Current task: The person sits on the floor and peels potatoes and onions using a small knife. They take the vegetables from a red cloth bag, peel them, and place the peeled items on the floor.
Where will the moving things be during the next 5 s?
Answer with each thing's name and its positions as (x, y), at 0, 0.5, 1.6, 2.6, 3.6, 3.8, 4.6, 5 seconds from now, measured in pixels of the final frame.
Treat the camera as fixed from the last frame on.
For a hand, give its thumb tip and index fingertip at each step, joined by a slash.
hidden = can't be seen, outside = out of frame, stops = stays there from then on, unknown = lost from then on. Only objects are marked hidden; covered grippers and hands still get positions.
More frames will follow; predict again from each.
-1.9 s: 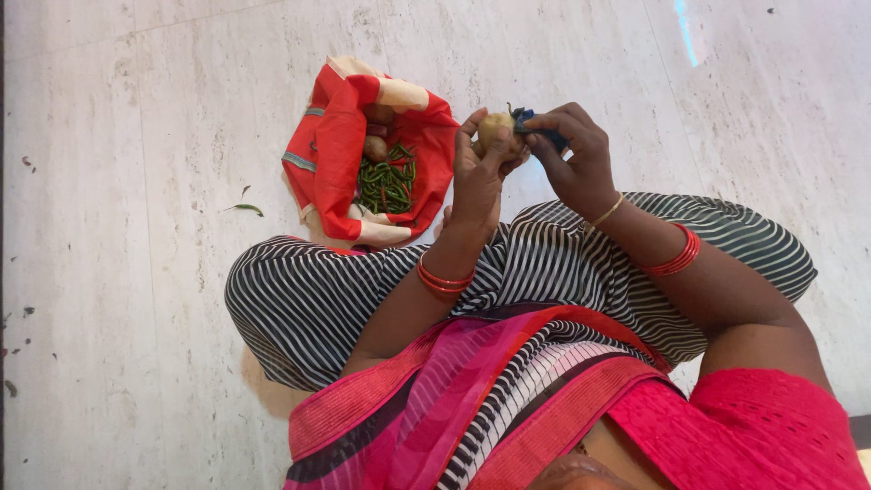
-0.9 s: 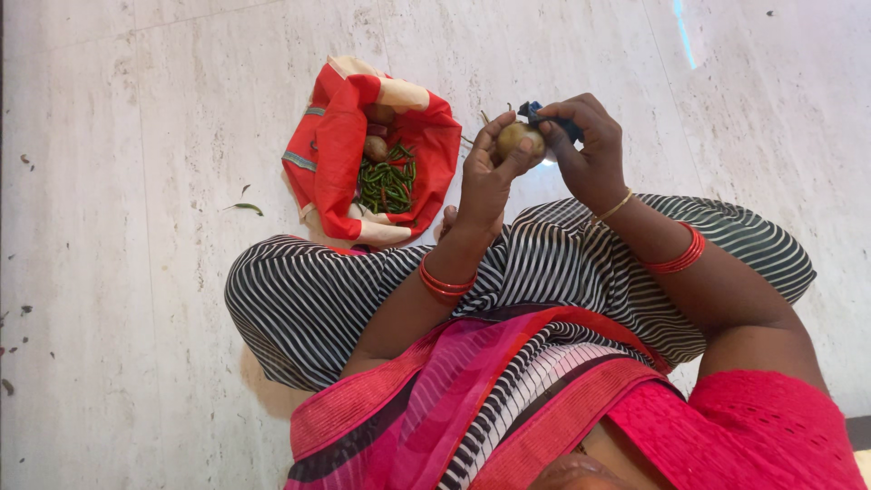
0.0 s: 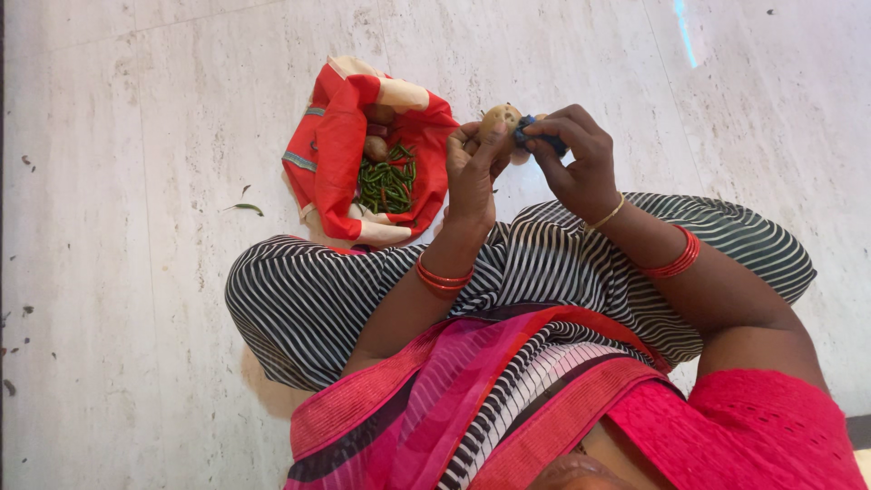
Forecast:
light brown potato: (501, 124) (531, 148) (496, 130) (497, 139) (527, 151) (512, 145) (510, 143) (525, 153)
small dark blue cloth: (536, 133) (551, 120) (524, 148) (536, 131) (551, 122) (544, 125) (542, 132) (546, 125)
left hand: (494, 127)/(481, 123) (535, 150)/(523, 124) (484, 128)/(483, 130) (505, 135)/(494, 126) (531, 147)/(524, 129) (515, 139)/(509, 125) (506, 138)/(492, 134) (528, 147)/(521, 128)
right hand: (530, 141)/(529, 128) (548, 121)/(549, 111) (517, 163)/(516, 149) (528, 143)/(530, 129) (550, 124)/(549, 114) (540, 134)/(539, 122) (537, 135)/(536, 124) (543, 130)/(542, 118)

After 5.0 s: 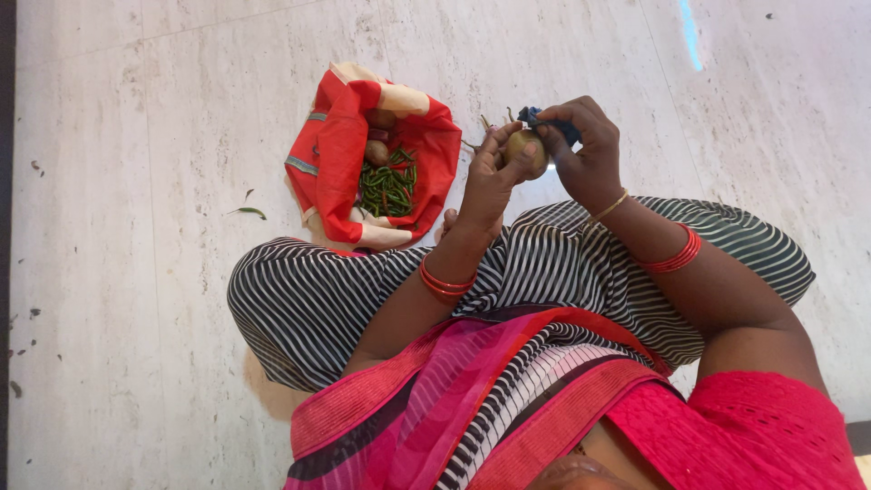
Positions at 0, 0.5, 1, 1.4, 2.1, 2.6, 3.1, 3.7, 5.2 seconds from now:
light brown potato: (525, 152) (488, 136) (493, 134) (505, 135) (489, 139) (487, 135) (510, 140) (494, 141) (512, 145)
small dark blue cloth: (546, 124) (526, 139) (513, 160) (539, 130) (525, 141) (510, 161) (542, 133) (522, 142) (539, 123)
left hand: (528, 146)/(521, 127) (490, 130)/(482, 125) (484, 130)/(474, 126) (501, 133)/(490, 128) (497, 133)/(488, 126) (486, 128)/(478, 124) (497, 133)/(493, 136) (495, 139)/(479, 123) (515, 143)/(510, 128)
right hand: (543, 129)/(542, 117) (521, 151)/(522, 139) (509, 169)/(509, 155) (539, 134)/(537, 122) (521, 154)/(522, 141) (505, 175)/(505, 163) (540, 134)/(538, 124) (518, 155)/(518, 143) (536, 133)/(537, 122)

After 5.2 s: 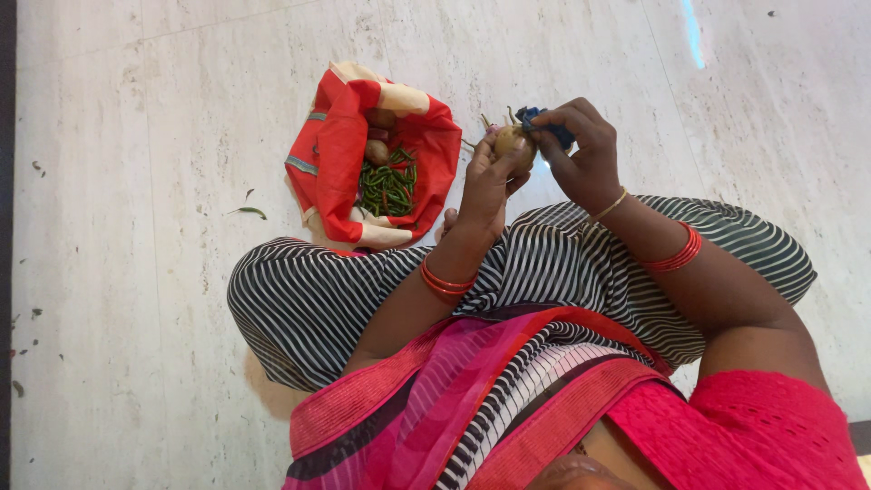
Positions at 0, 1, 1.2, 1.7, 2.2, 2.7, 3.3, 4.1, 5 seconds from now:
light brown potato: (513, 146) (496, 136) (504, 140) (518, 153) (481, 140) (498, 131) (503, 130) (579, 109) (574, 127)
small dark blue cloth: (540, 124) (531, 137) (539, 131) (536, 127) (518, 151) (534, 137) (523, 116) hidden hidden
left hand: (516, 144)/(511, 129) (493, 131)/(485, 133) (500, 135)/(496, 138) (529, 151)/(522, 131) (480, 130)/(468, 127) (487, 129)/(480, 130) (499, 122)/(493, 111) (509, 137)/(511, 129) (371, 78)/(373, 68)
right hand: (537, 134)/(538, 122) (527, 144)/(528, 133) (537, 134)/(537, 123) (537, 136)/(534, 123) (509, 165)/(511, 152) (526, 147)/(528, 135) (516, 158)/(513, 109) (567, 128)/(582, 99) (592, 99)/(597, 97)

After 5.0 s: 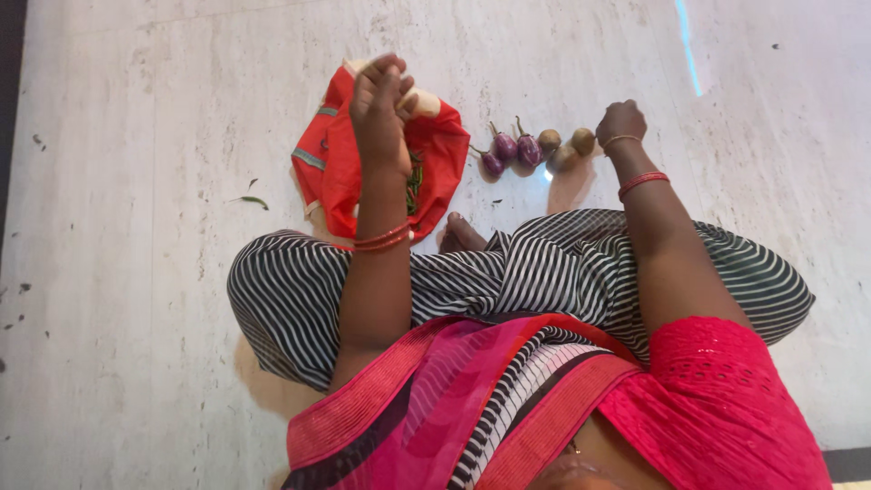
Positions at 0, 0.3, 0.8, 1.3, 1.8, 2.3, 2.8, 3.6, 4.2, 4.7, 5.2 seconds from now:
light brown potato: hidden hidden hidden hidden (434, 172) (471, 58) (527, 141) (499, 138) (534, 158) (514, 149) (492, 136)
small dark blue cloth: hidden (600, 109) (594, 102) (589, 103) (583, 105) (542, 82) (562, 139) (532, 149) (562, 133) (544, 147) (526, 164)
left hand: (392, 75)/(394, 65) (383, 128)/(381, 127) (407, 142)/(380, 114) (428, 161)/(405, 135) (441, 175)/(430, 149) (471, 56)/(465, 56) (521, 133)/(525, 131) (498, 126)/(495, 130) (535, 147)/(533, 146) (515, 136)/(505, 139) (500, 129)/(488, 129)
right hand: (604, 115)/(609, 113) (606, 98)/(607, 89) (603, 100)/(597, 81) (599, 108)/(593, 89) (592, 107)/(584, 90) (566, 83)/(544, 63) (571, 142)/(560, 121) (522, 170)/(514, 142) (557, 132)/(557, 116) (533, 151)/(529, 128) (523, 171)/(514, 151)

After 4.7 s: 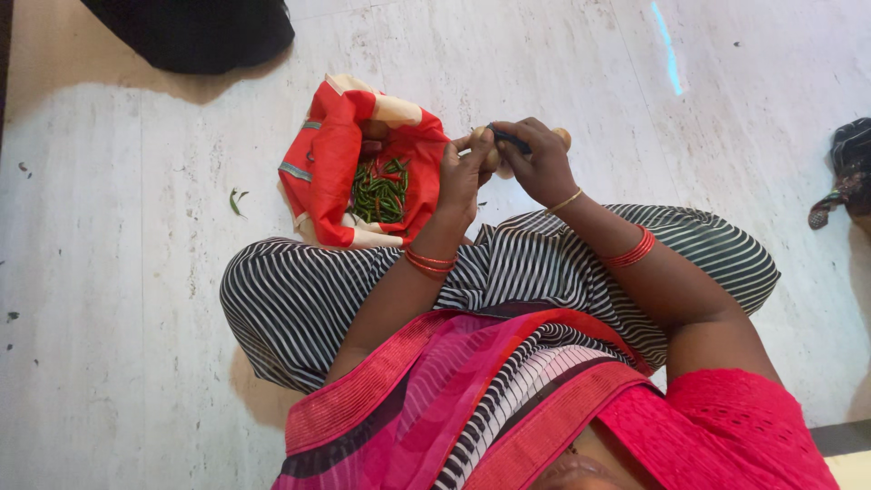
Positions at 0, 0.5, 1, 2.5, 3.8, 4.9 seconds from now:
light brown potato: (485, 147) (462, 136) (505, 154) (468, 140) (492, 151) (478, 141)
small dark blue cloth: (510, 142) (495, 158) (521, 129) (506, 151) (516, 138) (512, 153)
left hand: (483, 134)/(476, 138) (469, 128)/(459, 131) (509, 148)/(510, 142) (463, 132)/(466, 127) (498, 157)/(489, 129) (474, 137)/(458, 140)
right hand: (501, 146)/(495, 124) (492, 164)/(483, 146) (519, 129)/(513, 113) (497, 155)/(491, 140) (511, 143)/(506, 130) (504, 155)/(499, 142)

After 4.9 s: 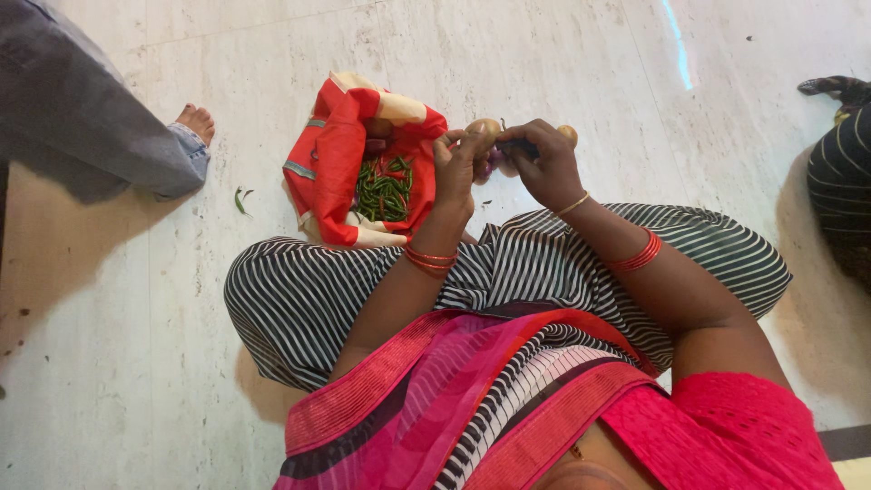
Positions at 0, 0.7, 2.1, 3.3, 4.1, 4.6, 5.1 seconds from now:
light brown potato: (483, 135) (494, 144) (493, 141) (478, 132) (502, 152) (480, 138) (473, 132)
small dark blue cloth: (517, 147) (524, 134) (529, 135) (506, 152) (524, 135) (515, 140) (498, 152)
left hand: (479, 131)/(463, 134) (501, 140)/(494, 131) (493, 136)/(482, 133) (473, 127)/(460, 130) (501, 146)/(494, 133) (487, 135)/(472, 127) (470, 126)/(453, 129)
right hand: (510, 149)/(504, 136) (517, 138)/(511, 126) (520, 137)/(518, 122) (498, 157)/(496, 144) (516, 137)/(514, 126) (507, 145)/(504, 129) (491, 158)/(489, 144)

